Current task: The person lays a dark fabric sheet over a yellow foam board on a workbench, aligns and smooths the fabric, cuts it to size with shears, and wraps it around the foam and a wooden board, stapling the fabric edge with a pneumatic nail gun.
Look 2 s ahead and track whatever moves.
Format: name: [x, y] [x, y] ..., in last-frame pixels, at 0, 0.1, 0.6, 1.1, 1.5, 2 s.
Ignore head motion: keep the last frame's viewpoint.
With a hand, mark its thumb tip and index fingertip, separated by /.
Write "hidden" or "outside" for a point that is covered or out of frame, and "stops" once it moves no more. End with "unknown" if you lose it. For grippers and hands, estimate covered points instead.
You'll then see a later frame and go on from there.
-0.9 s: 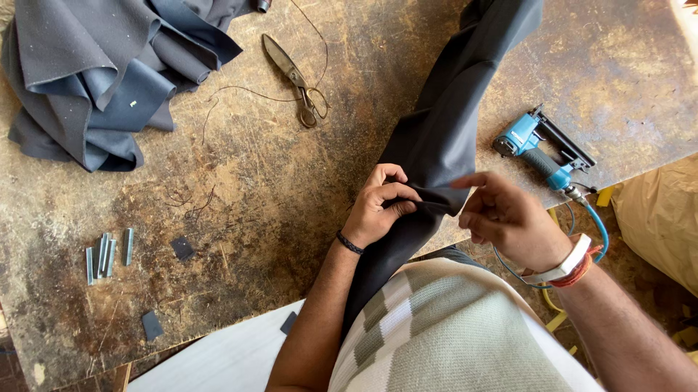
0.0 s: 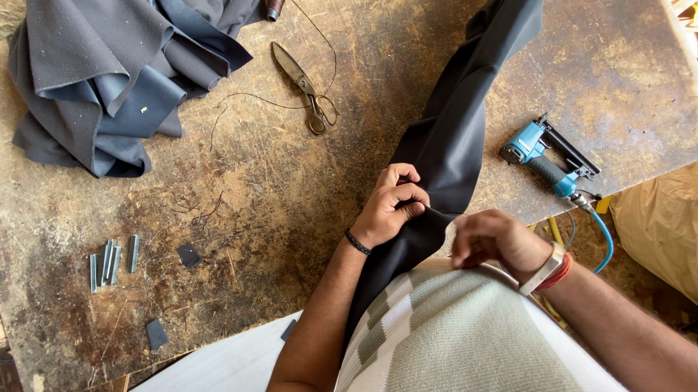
wooden board wrapped in dark fabric: [445, 152] [445, 152] [447, 156] [441, 165] [426, 165] [415, 127]
left hand: [429, 209]/[425, 206] [431, 205]/[427, 206] [439, 214]/[432, 206] [454, 159]/[444, 95] [439, 149]/[440, 84] [370, 189]/[356, 158]
right hand: [459, 221]/[463, 248] [479, 191]/[471, 224] [454, 220]/[446, 213] [428, 212]/[439, 232] [423, 214]/[429, 234] [371, 192]/[369, 204]

